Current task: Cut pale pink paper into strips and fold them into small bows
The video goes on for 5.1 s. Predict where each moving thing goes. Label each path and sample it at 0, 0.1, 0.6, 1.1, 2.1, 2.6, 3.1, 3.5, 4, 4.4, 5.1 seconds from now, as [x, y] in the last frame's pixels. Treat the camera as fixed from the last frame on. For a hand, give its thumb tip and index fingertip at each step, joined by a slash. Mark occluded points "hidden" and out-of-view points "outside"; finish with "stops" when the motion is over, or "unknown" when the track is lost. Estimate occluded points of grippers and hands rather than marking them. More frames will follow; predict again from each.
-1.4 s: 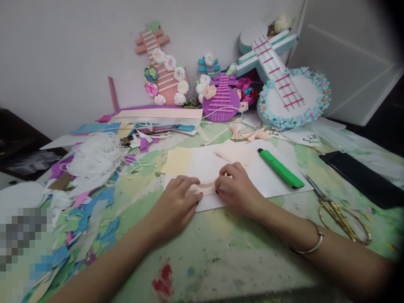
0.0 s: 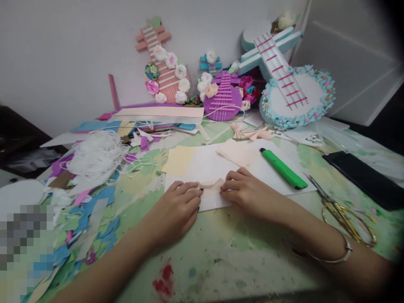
pale pink paper piece, pleated into a strip: [210, 187] [210, 187] [208, 187] [208, 189] [207, 191] [208, 197] [207, 195] [208, 190] stops
left hand: [198, 207]/[203, 205] [198, 206]/[203, 204] [193, 204]/[196, 208] [199, 193]/[195, 181] [202, 188]/[200, 181] [201, 194]/[207, 193] [202, 193]/[202, 188] [201, 189]/[201, 187] [193, 197]/[197, 193] [202, 190]/[189, 195] [209, 196]/[206, 200]
right hand: [225, 200]/[228, 202] [226, 200]/[229, 203] [228, 199]/[232, 205] [230, 185]/[220, 182] [216, 198]/[206, 184] [220, 198]/[207, 188] [214, 194]/[215, 196] [220, 189]/[215, 186] [229, 196]/[223, 191] [218, 187]/[220, 189] [215, 187]/[215, 182]

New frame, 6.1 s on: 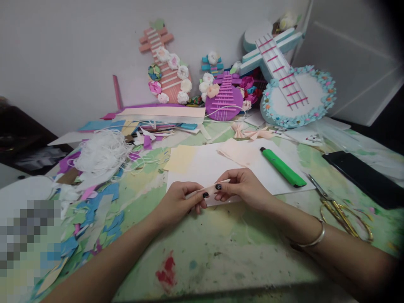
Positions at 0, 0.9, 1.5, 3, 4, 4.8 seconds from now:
pale pink paper piece, pleated into a strip: [211, 189] [205, 187] [229, 179] [229, 183] [226, 181] [222, 183]
left hand: [208, 193]/[207, 206] [201, 182]/[198, 186] [225, 184]/[225, 188] [217, 187]/[222, 189] [218, 181]/[223, 183] [215, 183]/[215, 181]
right hand: [215, 186]/[216, 188] [215, 186]/[212, 189] [231, 181]/[232, 175] [234, 169]/[227, 174] [230, 176]/[228, 173] [230, 181]/[225, 182]

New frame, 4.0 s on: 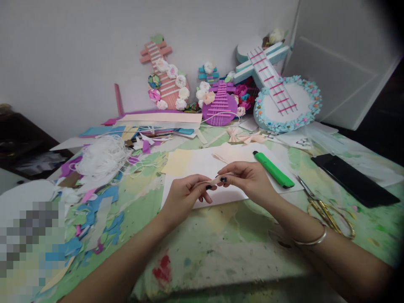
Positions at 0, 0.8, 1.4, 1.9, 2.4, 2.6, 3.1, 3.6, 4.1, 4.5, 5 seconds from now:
pale pink paper piece, pleated into a strip: [215, 181] [212, 183] [210, 180] [198, 161] stops
pale pink paper square: [234, 155] [234, 155] [234, 155] [234, 155] [232, 156] [231, 156] [210, 172] [209, 177] [207, 180] [206, 184] [206, 186]
left hand: [210, 182]/[216, 185] [208, 184]/[209, 182] [198, 181]/[195, 179] [191, 166]/[188, 158] [188, 173]/[187, 158] [190, 175]/[193, 164] [191, 178]/[201, 173] [202, 185]/[207, 186] [195, 192]/[204, 190] [204, 201]/[208, 205] [202, 196]/[206, 203]
right hand: [221, 177]/[220, 175] [222, 183]/[217, 183] [225, 181]/[223, 178] [239, 164]/[235, 160] unknown

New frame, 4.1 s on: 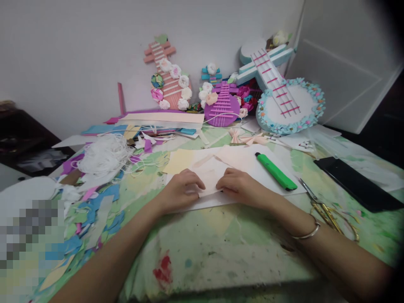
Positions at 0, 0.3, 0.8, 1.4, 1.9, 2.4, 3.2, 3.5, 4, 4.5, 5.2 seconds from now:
left hand: [196, 192]/[205, 191] [206, 201]/[210, 205] [204, 196]/[208, 204] [205, 192]/[206, 191] [204, 192]/[205, 190] [203, 192]/[206, 190] [201, 191]/[205, 191] [204, 193]/[206, 199] [209, 201]/[207, 203] [208, 222]/[210, 205] [208, 228]/[207, 201]
right hand: [225, 188]/[217, 191] [225, 193]/[221, 197] [222, 192]/[216, 200] [215, 191]/[209, 189] [214, 191]/[209, 190] [214, 191]/[210, 191] [212, 190]/[206, 196] [214, 191]/[206, 196] [214, 191]/[206, 197] [214, 191]/[206, 195] [213, 191]/[207, 191]

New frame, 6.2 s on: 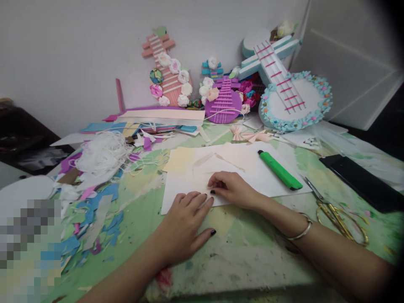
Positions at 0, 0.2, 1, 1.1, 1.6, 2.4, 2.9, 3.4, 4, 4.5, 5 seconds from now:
pale pink paper square: [204, 183] [204, 183] [208, 184] [209, 184] [207, 182] [211, 186] [217, 195] [213, 186] [210, 185] [209, 187] [209, 189]
left hand: [213, 228]/[215, 200] [213, 230]/[215, 202] [210, 231]/[214, 208] [210, 232]/[214, 209] [213, 228]/[217, 200] [188, 193]/[186, 179] [213, 210]/[217, 199] [213, 199]/[215, 203] [203, 207]/[217, 197] [199, 190]/[204, 184] [200, 196]/[206, 197]
right hand: [214, 190]/[209, 189] [214, 190]/[210, 189] [223, 187]/[215, 184] [224, 186]/[215, 184] [218, 189]/[215, 181] [225, 188]/[221, 187] [231, 205]/[215, 190] [225, 207]/[216, 193] [223, 192]/[216, 194] [222, 210]/[213, 188] [223, 188]/[213, 192]

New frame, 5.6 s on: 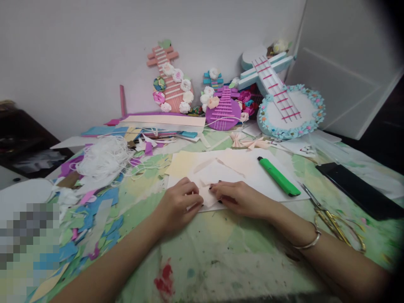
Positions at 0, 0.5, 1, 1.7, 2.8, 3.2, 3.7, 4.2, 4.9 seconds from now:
left hand: [201, 200]/[203, 206] [202, 204]/[206, 210] [202, 204]/[208, 212] [203, 203]/[203, 202] [203, 200]/[206, 201] [202, 200]/[207, 201] [204, 200]/[206, 203] [204, 201]/[204, 204] [204, 208]/[204, 204]

